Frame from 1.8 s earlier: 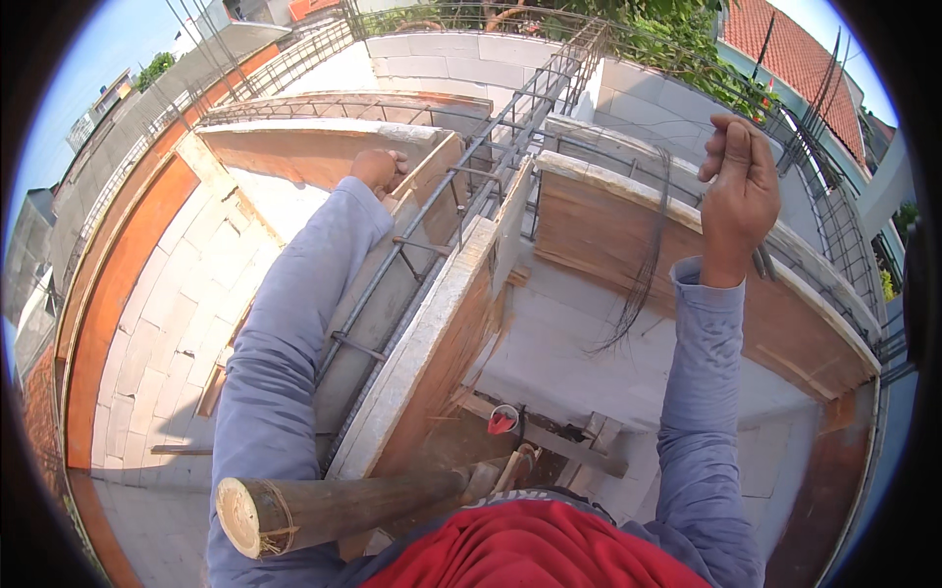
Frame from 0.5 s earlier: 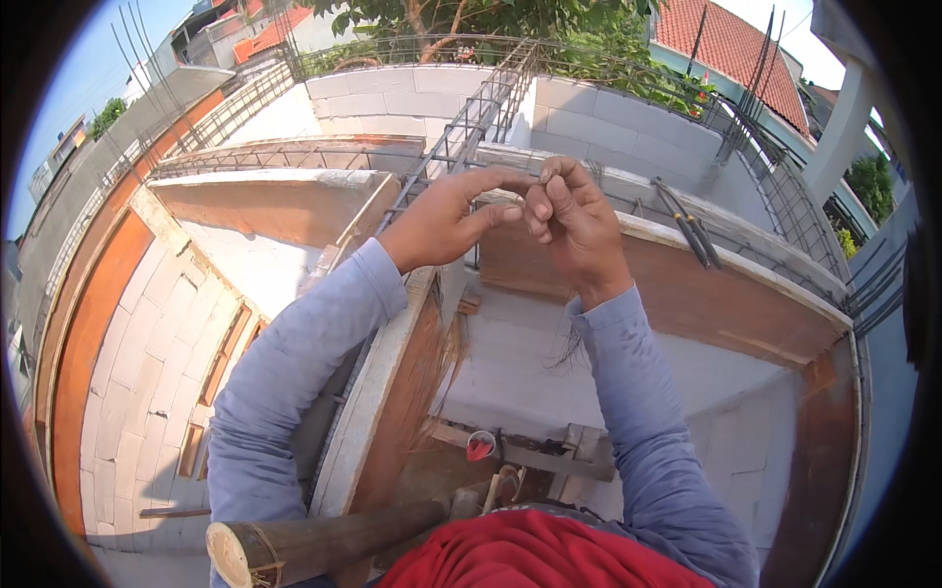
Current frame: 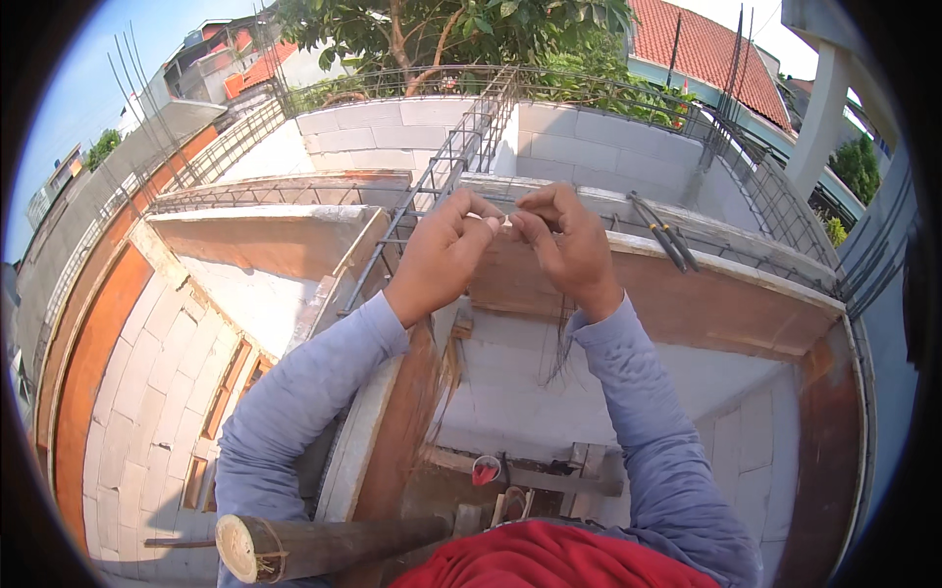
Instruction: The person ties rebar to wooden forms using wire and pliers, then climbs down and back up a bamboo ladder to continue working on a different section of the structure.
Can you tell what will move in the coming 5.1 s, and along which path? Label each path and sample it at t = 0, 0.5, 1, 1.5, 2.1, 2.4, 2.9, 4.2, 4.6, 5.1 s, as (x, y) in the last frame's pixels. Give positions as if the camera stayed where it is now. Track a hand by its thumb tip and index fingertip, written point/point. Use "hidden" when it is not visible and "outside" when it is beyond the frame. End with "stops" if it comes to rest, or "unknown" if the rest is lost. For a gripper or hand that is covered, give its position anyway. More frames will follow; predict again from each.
thin strand of tie wire: (506, 220) (492, 224) (449, 224) (422, 218) (433, 250) (428, 251) (425, 244) (434, 258) (430, 260) hidden
left hand: (497, 223)/(497, 221) (464, 219)/(465, 216) (436, 222)/(433, 215) (403, 212)/(400, 208) (419, 247)/(421, 242) (416, 249)/(419, 245) (413, 236)/(418, 232) (426, 252)/(429, 254) (426, 255)/(429, 255) (441, 248)/(438, 243)
right hand: (524, 212)/(526, 208) (518, 235)/(522, 224) (463, 230)/(465, 222) (425, 269)/(458, 261) unknown

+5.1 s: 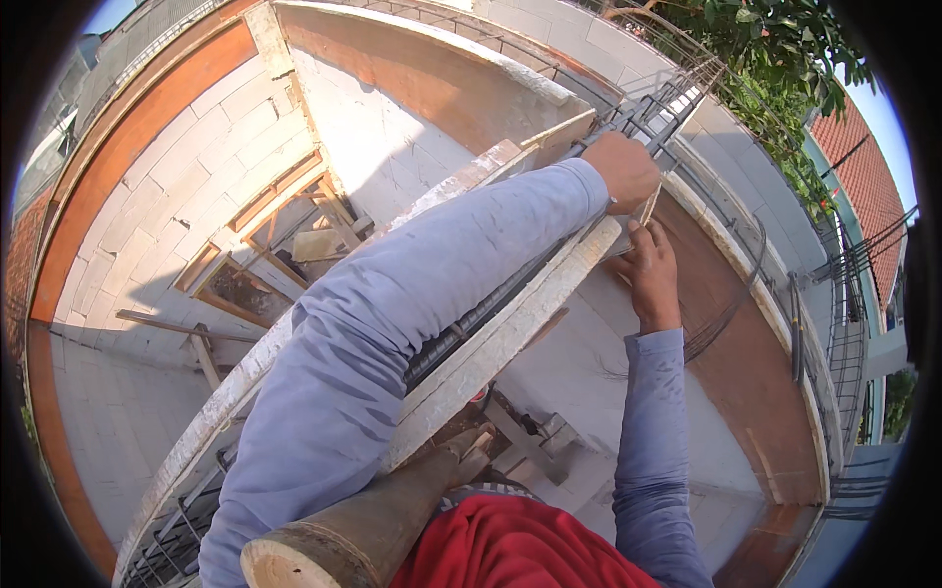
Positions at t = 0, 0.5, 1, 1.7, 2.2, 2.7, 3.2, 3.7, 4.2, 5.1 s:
thin strand of tie wire: hidden hidden hidden hidden (620, 206) (627, 220) (629, 213) (623, 223) (624, 259) (617, 271)
left hand: (628, 189)/(625, 181) (630, 194)/(626, 186) (632, 194)/(624, 186) (602, 189)/(607, 189) (612, 191)/(621, 188) (621, 218)/(646, 190) (608, 222)/(640, 188) (605, 219)/(632, 188) (617, 126)/(636, 116) (599, 126)/(618, 131)
right hand: (632, 225)/(628, 218) (632, 224)/(629, 218) (628, 222)/(627, 216) (603, 214)/(622, 212) (624, 215)/(623, 210) (637, 216)/(636, 217) (631, 227)/(630, 222) (622, 221)/(617, 229) (638, 283)/(635, 293) (638, 304)/(635, 301)

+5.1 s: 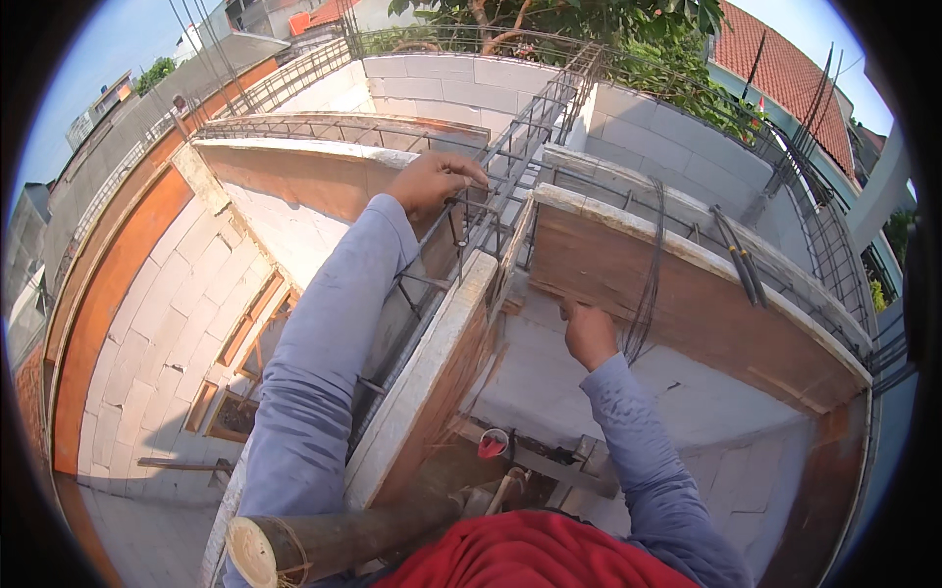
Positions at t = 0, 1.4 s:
thin strand of tie wire: (542, 290) (446, 162)
left hand: (464, 176)/(482, 172) (435, 171)/(426, 184)
right hand: (572, 310)/(570, 308) (462, 161)/(455, 158)

